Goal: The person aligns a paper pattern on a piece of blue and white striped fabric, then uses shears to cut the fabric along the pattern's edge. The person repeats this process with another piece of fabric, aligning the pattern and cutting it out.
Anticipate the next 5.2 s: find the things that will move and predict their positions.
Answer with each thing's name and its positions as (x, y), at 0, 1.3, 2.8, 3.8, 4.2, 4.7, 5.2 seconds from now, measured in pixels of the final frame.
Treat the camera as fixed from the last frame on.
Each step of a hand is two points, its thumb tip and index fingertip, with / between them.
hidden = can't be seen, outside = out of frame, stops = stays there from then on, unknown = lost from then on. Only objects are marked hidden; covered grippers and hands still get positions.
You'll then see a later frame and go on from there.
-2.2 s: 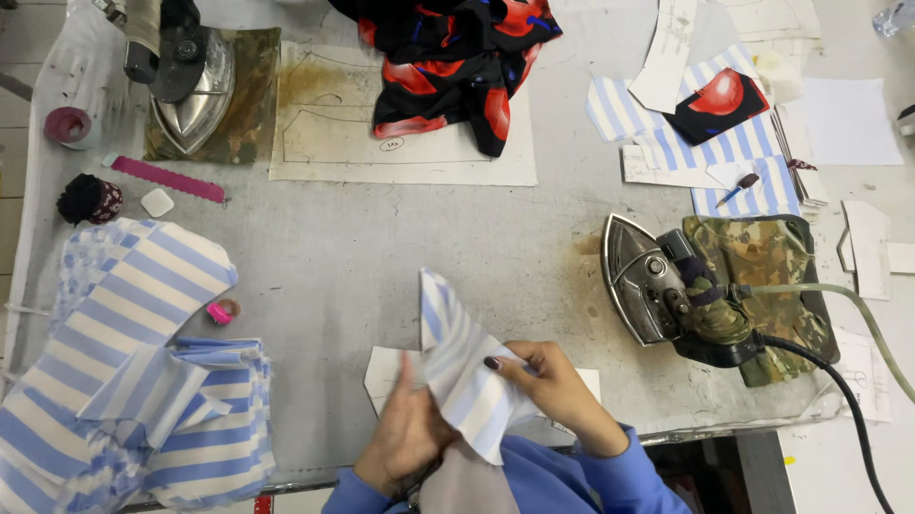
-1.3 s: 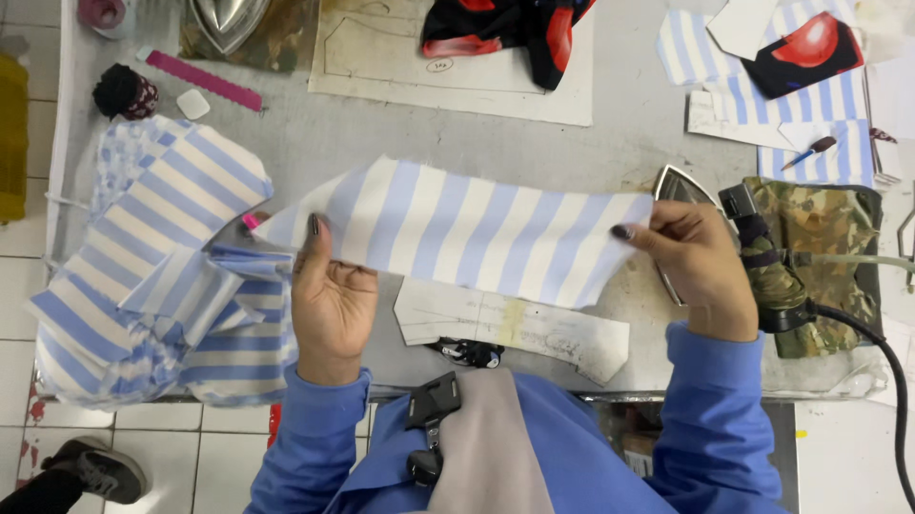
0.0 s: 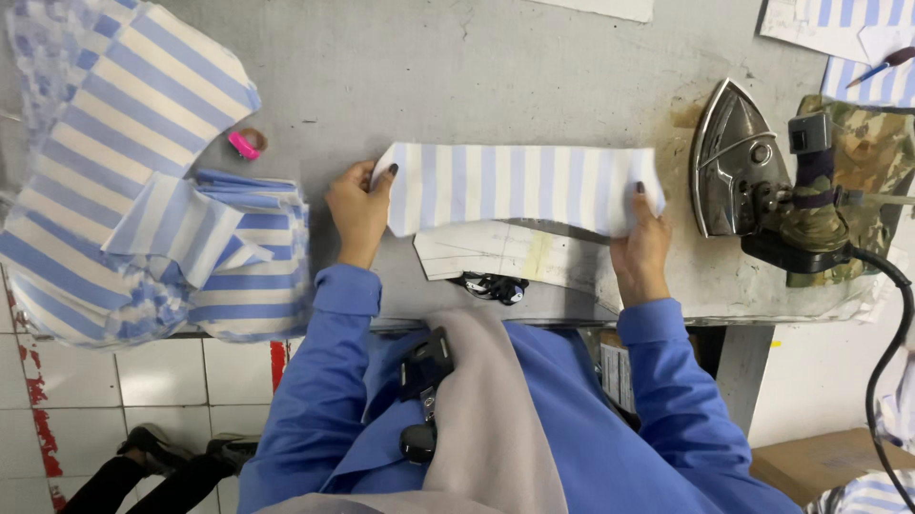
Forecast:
white paper pattern with yellow tape: (532, 257) (532, 257) (529, 274) (516, 177) stops
left hand: (390, 171)/(383, 169) (439, 177)/(441, 158) (421, 277)/(409, 273) (401, 173)/(385, 192) stops
right hand: (639, 189)/(632, 185) (595, 203)/(631, 173) (624, 286)/(646, 282) (624, 191)/(634, 194) (634, 195)/(637, 200) stops

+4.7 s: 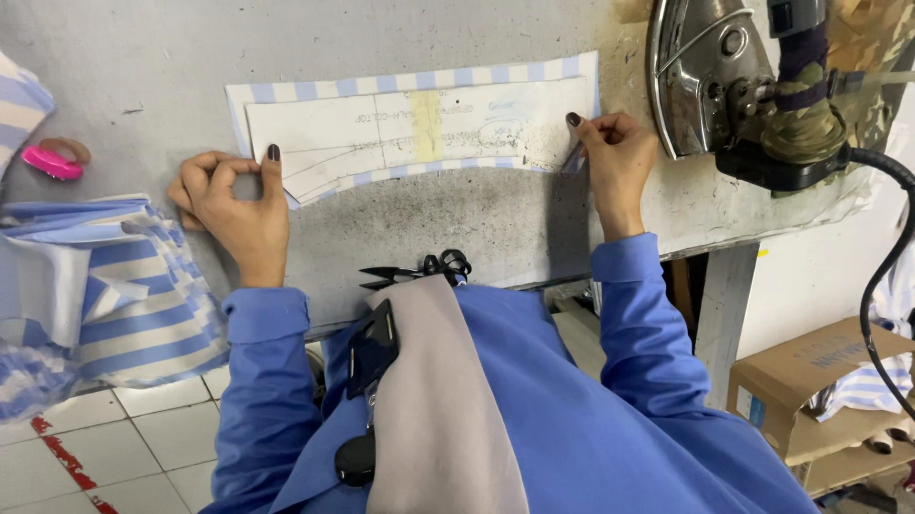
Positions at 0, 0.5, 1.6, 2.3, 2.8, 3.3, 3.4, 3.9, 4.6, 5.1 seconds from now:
left hand: (272, 153)/(259, 177) (275, 153)/(262, 179) (275, 153)/(266, 175) (276, 156)/(266, 179) (273, 154)/(263, 176) (271, 152)/(258, 173) (271, 152)/(254, 170) (260, 150)/(254, 160) stops
right hand: (575, 120)/(580, 129) (578, 119)/(588, 131) outside (604, 72)/(605, 41) (588, 131)/(598, 105) (583, 119)/(594, 123) (578, 116)/(595, 123) (577, 117)/(588, 127) (584, 125)/(589, 127) (588, 124)/(589, 125)

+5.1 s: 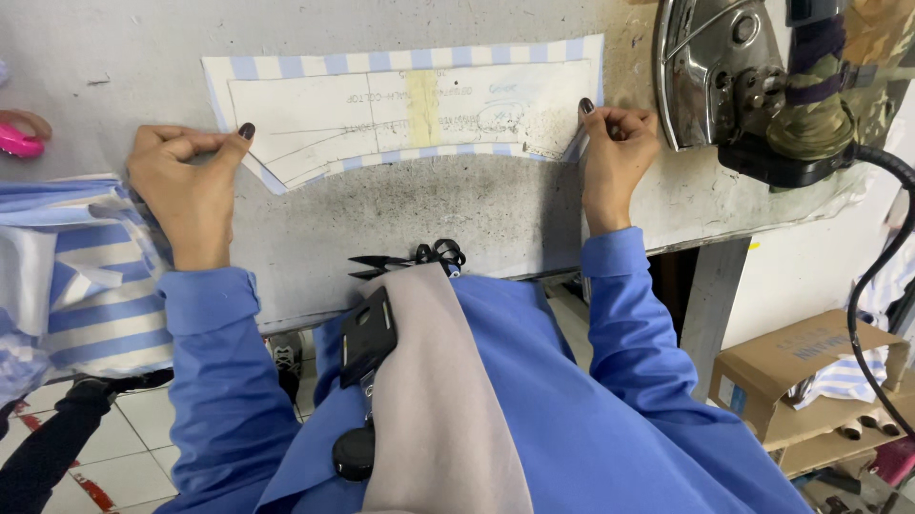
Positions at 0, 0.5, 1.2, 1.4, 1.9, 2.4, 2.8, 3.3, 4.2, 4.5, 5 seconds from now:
left hand: (249, 129)/(230, 138) (245, 128)/(228, 136) (246, 127)/(236, 141) (246, 126)/(235, 142) (250, 123)/(233, 134) (249, 125)/(232, 138) (250, 124)/(238, 145) (249, 128)/(238, 142) (248, 125)/(235, 145) (245, 131)/(228, 143) (210, 137)/(205, 139)
right hand: (589, 111)/(591, 112) (587, 109)/(591, 114) (589, 109)/(591, 116) (589, 110)/(591, 115) (590, 107)/(594, 116) (587, 107)/(597, 115) (589, 100)/(598, 110) (517, 44)/(553, 38) (505, 42)/(551, 35) (487, 128)/(493, 108) (428, 271)/(414, 256)

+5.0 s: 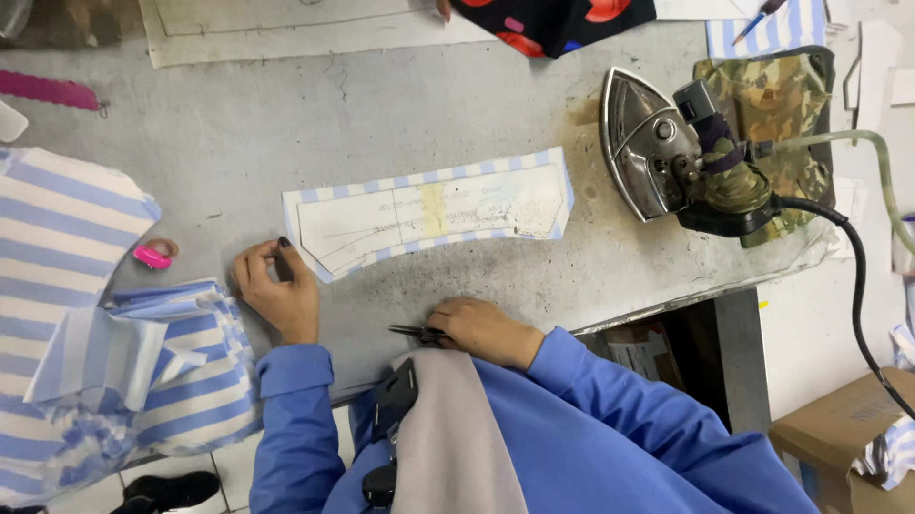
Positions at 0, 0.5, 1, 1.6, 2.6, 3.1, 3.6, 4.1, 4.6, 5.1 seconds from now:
black thread snips: (423, 334) (474, 273) (466, 282) (510, 133) (537, 12) stops
left hand: (281, 246)/(278, 248) (283, 248)/(280, 248) (279, 249)/(277, 246) (281, 239)/(276, 233) (278, 235)/(273, 227) stops
right hand: (446, 339)/(433, 327) (488, 274)/(476, 261) (490, 280)/(466, 266) (504, 130)/(488, 130) (526, 14)/(527, 21) (523, 17)/(529, 26) stops

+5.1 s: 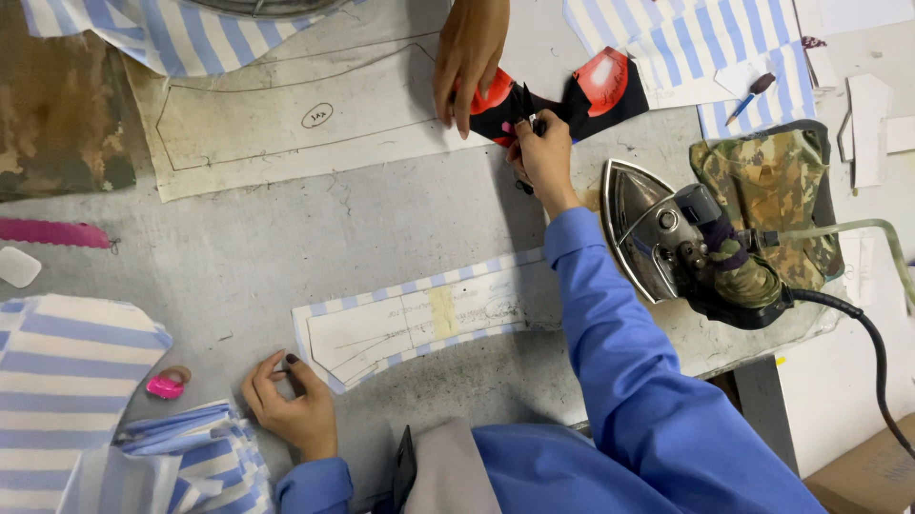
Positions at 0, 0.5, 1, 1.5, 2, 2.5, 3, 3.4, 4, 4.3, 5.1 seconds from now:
black thread snips: (529, 117) (525, 121) (526, 119) (526, 120) (532, 120) (533, 123) outside (763, 273) (562, 340) (578, 350) (555, 345)
left hand: (285, 362)/(281, 355) (284, 365)/(280, 357) (285, 366)/(281, 358) (285, 365)/(282, 358) (284, 368)/(280, 359) (281, 370)/(277, 361) (283, 369)/(280, 362) (285, 362)/(280, 357) (288, 361)/(290, 358) (292, 364)/(290, 357) (330, 363)/(299, 366)
right hand: (521, 124)/(528, 135) (521, 122)/(525, 135) (522, 124)/(524, 135) (523, 123)/(524, 134) (524, 122)/(527, 135) (522, 123)/(519, 140) outside (872, 255)/(713, 224) (571, 355)/(561, 334) (570, 351)/(579, 332) (562, 347)/(549, 312)

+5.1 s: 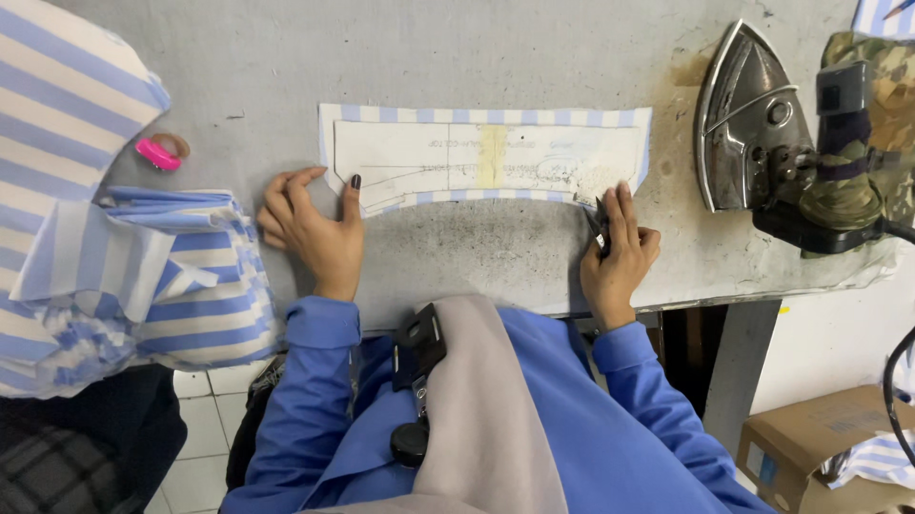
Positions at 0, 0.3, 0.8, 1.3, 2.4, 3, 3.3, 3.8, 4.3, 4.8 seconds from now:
black thread snips: (600, 231) (600, 232) (601, 234) (599, 229) (665, 249) (631, 240) (578, 248) (564, 237) stops
left hand: (354, 184)/(319, 176) (363, 176)/(319, 172) (355, 175)/(317, 170) (340, 178)/(320, 169) (538, 215)/(566, 186) (528, 208)/(550, 187) (540, 217)/(560, 191) stops
right hand: (605, 236)/(608, 192) (604, 233)/(608, 193) (604, 236)/(607, 193) (603, 239)/(606, 194) (647, 244)/(670, 209) (648, 225)/(610, 226) (590, 233)/(560, 263) (576, 222)/(551, 255) stops

